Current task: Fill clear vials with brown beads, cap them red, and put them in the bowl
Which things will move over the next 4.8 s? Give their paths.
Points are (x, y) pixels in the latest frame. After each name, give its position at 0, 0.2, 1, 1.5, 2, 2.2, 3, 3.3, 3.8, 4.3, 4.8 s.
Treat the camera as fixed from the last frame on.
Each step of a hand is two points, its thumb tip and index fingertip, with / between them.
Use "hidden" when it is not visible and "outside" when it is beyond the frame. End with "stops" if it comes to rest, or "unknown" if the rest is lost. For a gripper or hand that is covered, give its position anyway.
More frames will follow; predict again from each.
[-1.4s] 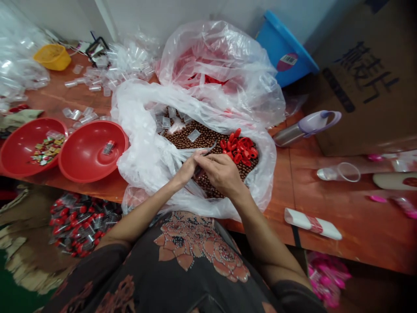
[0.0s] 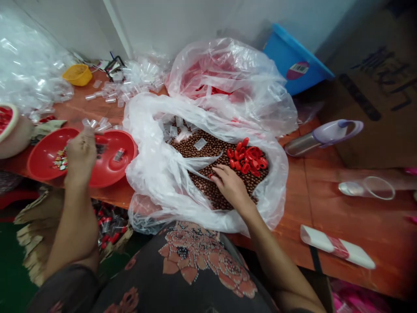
clear plastic vial: (200, 143) (200, 143) (197, 148) (216, 143) (215, 143) (210, 151) (208, 161) (209, 161) (209, 163) (208, 171) (211, 179)
red vial cap: hidden (214, 178) (227, 186) (224, 188) (219, 186) (219, 182) (228, 166) (227, 170) (226, 170) (223, 167) (218, 168)
left hand: (95, 129)/(104, 133) (117, 117)/(120, 115) (197, 153)/(192, 149) (223, 148)/(217, 145) (221, 150)/(215, 145) (213, 159)/(211, 148) (209, 167)/(206, 156) (209, 168)/(208, 158) (208, 170)/(210, 161) (204, 172)/(210, 168) (209, 182)/(213, 177)
right hand: (212, 176)/(210, 168) (220, 177)/(217, 176) (226, 181)/(226, 170) (229, 191)/(225, 187) (225, 190)/(220, 182) (222, 187)/(219, 177) (224, 171)/(226, 161) (227, 168)/(227, 159) (227, 168)/(226, 160) (228, 164)/(225, 161) (214, 174)/(210, 172)

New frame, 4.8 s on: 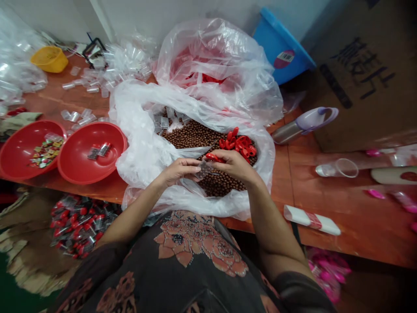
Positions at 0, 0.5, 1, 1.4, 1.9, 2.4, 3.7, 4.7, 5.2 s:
clear plastic vial: (205, 168) (209, 169) (209, 172) (211, 175) (212, 176) (214, 173) (206, 171) (185, 171) (181, 169)
red vial cap: (212, 157) (222, 146) (216, 162) (217, 164) (218, 163) (218, 164) (208, 162) (184, 161) (180, 159)
red vial cap: hidden (225, 159) (233, 166) (233, 176) (232, 176) (235, 177) (224, 161) hidden hidden
left hand: (203, 170)/(207, 166) (207, 171)/(210, 165) (209, 173)/(211, 167) (210, 175)/(215, 169) (212, 174)/(218, 167) (212, 175)/(218, 164) (208, 169)/(209, 152) unknown
right hand: (207, 163)/(204, 162) (224, 152)/(218, 144) (219, 163)/(227, 163) (220, 174)/(219, 165) (221, 172)/(221, 163) (225, 170)/(225, 164) (219, 164)/(223, 152) (176, 178)/(185, 161) (171, 177)/(178, 158)

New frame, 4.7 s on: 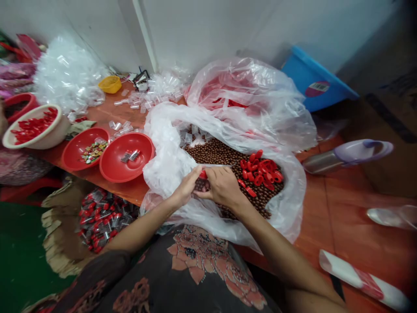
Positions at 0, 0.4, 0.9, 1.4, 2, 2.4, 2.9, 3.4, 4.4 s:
clear plastic vial: (202, 184) (199, 182) hidden hidden hidden (135, 165) stops
red vial cap: (203, 175) (199, 172) hidden hidden hidden (141, 162) stops
clear plastic vial: hidden hidden hidden hidden (199, 150) (225, 152) (228, 152) (229, 162) (224, 177)
red vial cap: hidden hidden hidden (241, 181) (240, 187) (249, 192) (240, 194) (250, 176) (237, 166)
right hand: (194, 189)/(204, 175) (189, 188)/(198, 171) (206, 188)/(205, 172) (242, 186)/(243, 180) (241, 191)/(238, 187) (246, 193)/(246, 183) (243, 196)/(240, 196) (250, 181)/(249, 169) (237, 173)/(242, 155)

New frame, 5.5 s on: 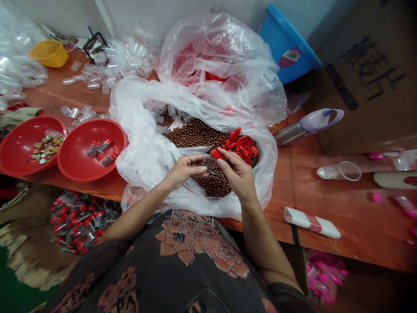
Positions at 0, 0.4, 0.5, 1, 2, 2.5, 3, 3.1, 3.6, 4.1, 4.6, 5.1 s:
clear plastic vial: (208, 163) (209, 163) (209, 164) (208, 166) (209, 169) (203, 167) (198, 163) (199, 164) (203, 167) (197, 161) (199, 164) (205, 172)
red vial cap: (216, 154) (228, 153) (225, 155) (212, 157) (215, 164) (206, 158) (201, 154) (202, 156) (209, 162) (200, 150) (202, 153) (208, 165)
left hand: (208, 169)/(211, 157) (208, 169)/(212, 157) (207, 168)/(212, 158) (209, 171)/(213, 160) (210, 173)/(214, 163) (206, 167)/(207, 151) (200, 164)/(201, 149) (201, 166)/(203, 151) (208, 174)/(211, 156) (200, 160)/(201, 149) (200, 164)/(203, 151) (209, 175)/(213, 162)
right hand: (219, 161)/(217, 148) (232, 155)/(227, 150) (230, 154)/(224, 151) (211, 171)/(209, 151) (224, 174)/(218, 159) (212, 170)/(208, 151) unknown

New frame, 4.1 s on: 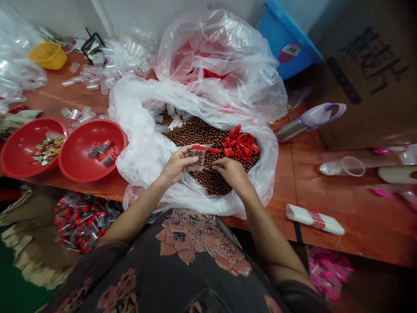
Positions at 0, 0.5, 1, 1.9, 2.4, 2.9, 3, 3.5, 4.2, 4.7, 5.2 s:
clear plastic vial: (197, 159) (199, 162) (205, 170) (207, 169) (198, 173) (157, 162) (148, 160) (103, 148) stops
red vial cap: (199, 149) (202, 152) (208, 163) (212, 159) (199, 163) (158, 154) (150, 152) (108, 142) stops
clear plastic vial: hidden hidden hidden hidden hidden hidden hidden hidden (201, 136) (203, 134) (194, 150)
red vial cap: hidden hidden hidden hidden hidden hidden hidden (223, 142) (218, 150) (230, 146) (219, 146)
left hand: (199, 158)/(201, 147) (200, 162)/(202, 149) (208, 173)/(212, 160) (198, 150)/(213, 159) (199, 154)/(206, 162) (98, 117)/(97, 116) (118, 113)/(121, 112) (168, 131)/(170, 130) (207, 137)/(204, 135) (205, 137)/(202, 133) (197, 156)/(196, 148)
right hand: (215, 165)/(211, 165) (220, 152)/(220, 146) (208, 161)/(203, 159) (200, 178)/(211, 151) (189, 183)/(194, 159) (206, 163)/(206, 148) (213, 157)/(212, 148) (222, 146)/(223, 139) (221, 155)/(221, 154) (227, 152)/(228, 143) (217, 152)/(215, 140)

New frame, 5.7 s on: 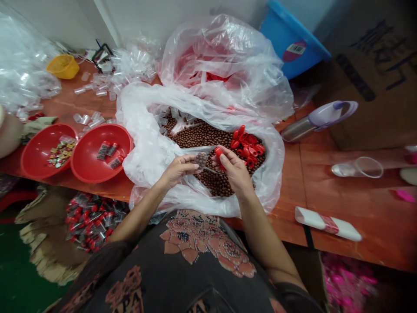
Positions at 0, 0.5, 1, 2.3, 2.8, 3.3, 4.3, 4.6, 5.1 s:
clear plastic vial: (201, 161) (202, 166) (203, 170) (202, 171) (203, 172) (205, 171) (200, 180) (199, 182) hidden
red vial cap: (218, 152) (211, 157) (215, 158) (211, 163) (209, 164) (207, 160) (200, 169) (199, 172) hidden
left hand: (201, 167)/(204, 158) (200, 171)/(204, 165) (200, 173)/(204, 168) (203, 174)/(207, 164) (203, 175)/(207, 166) (203, 169)/(208, 164) (197, 160)/(207, 157) (198, 161)/(205, 157) (101, 127)/(108, 136)
right hand: (220, 155)/(216, 147) (213, 159)/(210, 155) (217, 162)/(215, 157) (212, 167)/(209, 159) (213, 171)/(206, 162) (203, 181)/(204, 158) (193, 188)/(197, 162) (190, 190)/(196, 170) (205, 168)/(207, 152)

